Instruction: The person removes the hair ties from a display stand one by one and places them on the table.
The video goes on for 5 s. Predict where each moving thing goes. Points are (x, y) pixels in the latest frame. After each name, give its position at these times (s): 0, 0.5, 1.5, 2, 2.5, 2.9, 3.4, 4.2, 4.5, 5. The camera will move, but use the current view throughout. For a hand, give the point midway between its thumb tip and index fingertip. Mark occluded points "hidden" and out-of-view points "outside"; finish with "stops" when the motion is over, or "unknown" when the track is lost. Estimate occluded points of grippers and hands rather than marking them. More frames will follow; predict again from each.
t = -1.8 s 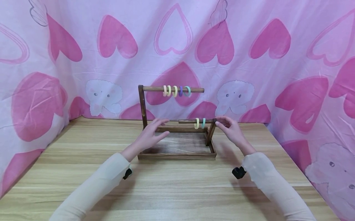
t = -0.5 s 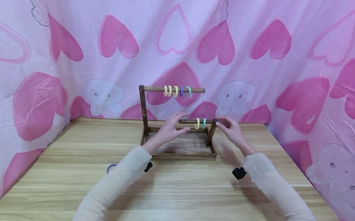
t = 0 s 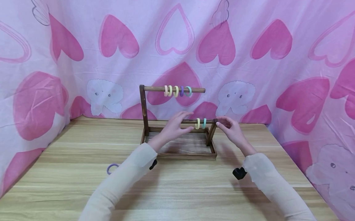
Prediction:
yellow hair tie: (198, 124) (198, 124) (198, 124) (199, 123) (198, 123) (196, 122) (192, 122) (187, 122) (185, 122) (180, 121)
left hand: (194, 120) (198, 120) (202, 122) (202, 123) (202, 123) (200, 122) (196, 121) (191, 121) (189, 121) (183, 120)

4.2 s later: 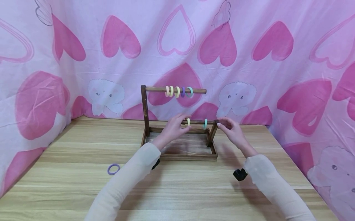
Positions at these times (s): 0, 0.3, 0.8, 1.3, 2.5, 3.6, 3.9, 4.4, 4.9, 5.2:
yellow hair tie: (188, 122) (186, 122) (182, 122) (175, 122) (169, 131) (165, 140) (164, 145) (161, 151) (158, 157) (155, 161)
left hand: (192, 122) (190, 122) (184, 121) (179, 121) (172, 132) (168, 142) (167, 146) (164, 152) (161, 159) (158, 163)

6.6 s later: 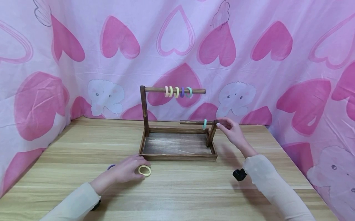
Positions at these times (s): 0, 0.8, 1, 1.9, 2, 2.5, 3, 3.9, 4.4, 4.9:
left hand: (147, 173) (148, 173) (152, 169) (168, 159) (169, 157) (174, 151) (177, 144) (186, 135) (189, 132) (193, 127)

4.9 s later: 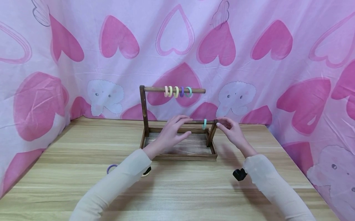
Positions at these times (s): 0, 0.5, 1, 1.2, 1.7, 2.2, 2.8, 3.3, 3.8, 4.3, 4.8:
mint green hair tie: (205, 124) (205, 124) (205, 124) (205, 124) (205, 124) (205, 124) (205, 123) (205, 122) (201, 122) (195, 122) (193, 122)
left hand: (193, 126) (195, 124) (197, 121) (199, 120) (205, 121) (206, 121) (208, 123) (208, 123) (204, 124) (198, 123) (196, 124)

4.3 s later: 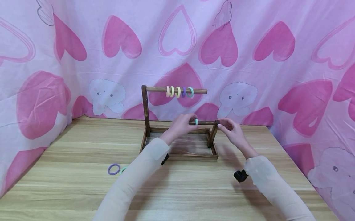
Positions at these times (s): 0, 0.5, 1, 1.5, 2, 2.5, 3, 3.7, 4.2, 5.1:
mint green hair tie: (196, 122) (195, 123) (193, 123) (190, 121) (187, 122) (184, 121) (181, 122) (179, 123) (176, 126) (175, 133)
left hand: (199, 124) (198, 124) (195, 124) (193, 123) (190, 124) (187, 123) (184, 124) (182, 125) (180, 127) (179, 134)

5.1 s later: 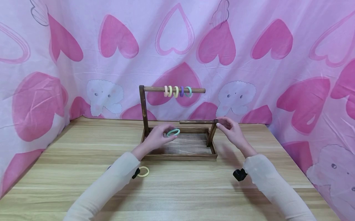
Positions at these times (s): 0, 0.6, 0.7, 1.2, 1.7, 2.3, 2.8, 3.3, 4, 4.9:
mint green hair tie: (174, 133) (174, 140) (174, 142) (174, 149) (172, 156) (169, 166) (164, 170) (161, 171) stops
left hand: (177, 134) (178, 142) (178, 143) (178, 151) (176, 159) (173, 169) (169, 174) (165, 176) (165, 175) (159, 145)

